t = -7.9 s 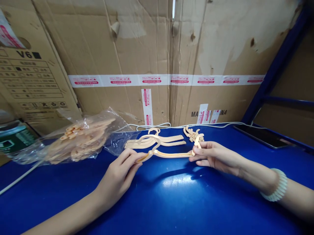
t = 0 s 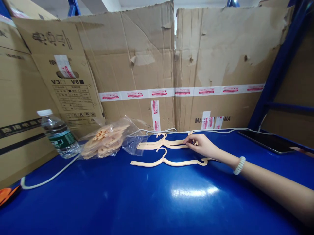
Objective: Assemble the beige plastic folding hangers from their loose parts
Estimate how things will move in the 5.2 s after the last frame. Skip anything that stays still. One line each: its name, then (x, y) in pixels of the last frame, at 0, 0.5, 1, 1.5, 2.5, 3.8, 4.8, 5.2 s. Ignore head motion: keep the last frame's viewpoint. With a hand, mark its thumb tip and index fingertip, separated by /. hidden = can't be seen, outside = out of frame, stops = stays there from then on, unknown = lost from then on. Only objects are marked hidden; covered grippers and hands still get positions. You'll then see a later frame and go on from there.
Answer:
beige plastic hanger body: (163, 144) (163, 144) (163, 144) (163, 144) (163, 144) (156, 140) (160, 161) (160, 161)
small beige hanger arm extension: hidden hidden hidden (199, 139) (194, 133) (205, 137) (198, 147) (201, 148)
right hand: (188, 143)/(184, 145) (190, 142)/(186, 143) (197, 133)/(194, 134) (197, 137)/(201, 140) (195, 134)/(196, 136) (195, 143)/(198, 143) (193, 158)/(196, 159) (191, 158)/(196, 160)

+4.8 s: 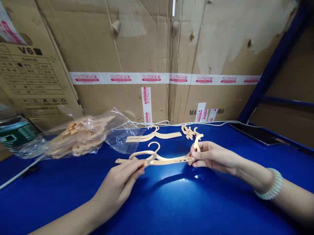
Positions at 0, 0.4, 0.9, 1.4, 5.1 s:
beige plastic hanger body: (151, 160) (152, 160) (141, 146) (146, 148) (158, 151)
small beige hanger arm extension: (197, 142) (200, 143) (205, 130) (205, 151) hidden
left hand: (140, 168)/(147, 170) (142, 170)/(149, 171) (139, 163)/(135, 165) (139, 165)/(139, 167) (109, 146)/(122, 139)
right hand: (191, 156)/(193, 156) (188, 156)/(193, 156) (207, 131)/(206, 132) (207, 151)/(204, 149) (184, 156)/(181, 146)

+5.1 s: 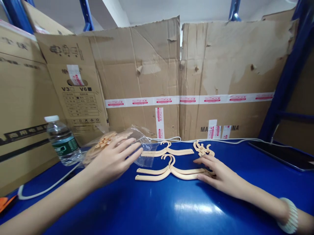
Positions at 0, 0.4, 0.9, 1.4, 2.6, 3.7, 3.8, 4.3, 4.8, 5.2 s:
beige plastic hanger body: (167, 152) (167, 152) (167, 152) (167, 152) (167, 152) (167, 152) (167, 152) (167, 153) (166, 151) (167, 141)
clear bag of beige parts: (104, 145) (111, 153) (106, 147) stops
empty clear plastic bag: (142, 148) (134, 143) (124, 132) (126, 137) (67, 104) (103, 130) (109, 132) (106, 134) stops
left hand: (131, 158)/(140, 153) (124, 136)/(134, 134) (100, 140)/(112, 134) (148, 164)/(150, 169) (81, 109)/(90, 100) (111, 134)/(112, 135) (108, 126)/(110, 128) (156, 154)/(158, 155) (159, 155)/(156, 154) (156, 148)/(156, 149)
right hand: (197, 174)/(193, 164) (200, 167)/(196, 163) (201, 162)/(199, 161) (209, 144)/(214, 146) (190, 127)/(190, 131) (209, 131)/(208, 134) (208, 131)/(208, 135) (198, 147)/(199, 145) (196, 146)/(197, 143) (198, 145)/(200, 144)

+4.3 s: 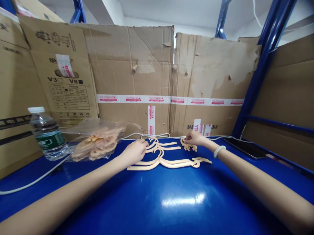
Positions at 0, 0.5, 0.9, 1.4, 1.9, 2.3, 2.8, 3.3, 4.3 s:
beige plastic hanger body: (156, 147) (156, 146) (158, 136) (157, 148) (159, 156) (159, 157) (159, 156) (154, 147) (160, 166)
small beige hanger arm extension: hidden (187, 142) (191, 142) (192, 139) (191, 148) (191, 150) (191, 146) (197, 146) (198, 164)
left hand: (147, 148)/(148, 149) (149, 149)/(147, 148) (147, 142)/(148, 143) (144, 163)/(149, 161) (145, 164)/(149, 163) (145, 164)/(148, 164) (145, 164)/(149, 163) (144, 161)/(145, 162) (145, 173)/(151, 163)
right hand: (184, 142)/(185, 141) (182, 141)/(184, 139) (184, 140)/(186, 140) (187, 149)/(188, 147) (187, 157)/(190, 158) (188, 159)/(191, 158) (185, 154)/(190, 156) (200, 139)/(201, 144) (189, 170)/(186, 158)

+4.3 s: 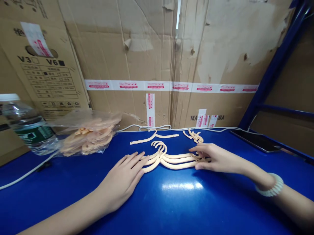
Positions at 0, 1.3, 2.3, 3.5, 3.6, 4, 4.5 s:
beige plastic hanger body: (155, 135) (155, 135) (156, 136) (153, 132) (153, 136) (156, 151) (158, 153)
small beige hanger arm extension: hidden hidden (191, 134) (204, 136) (203, 135) (199, 142) (199, 142)
left hand: (142, 170)/(150, 158) (135, 155)/(141, 153) (147, 140)/(145, 139) (137, 144)/(138, 146) (138, 150)/(138, 152) (140, 161)/(146, 158) (140, 162)/(147, 159)
right hand: (194, 167)/(189, 153) (192, 146)/(192, 147) (187, 138)/(187, 135) (194, 143)/(194, 138) (195, 142)/(194, 140) (194, 147)/(192, 150) (194, 149)/(194, 154)

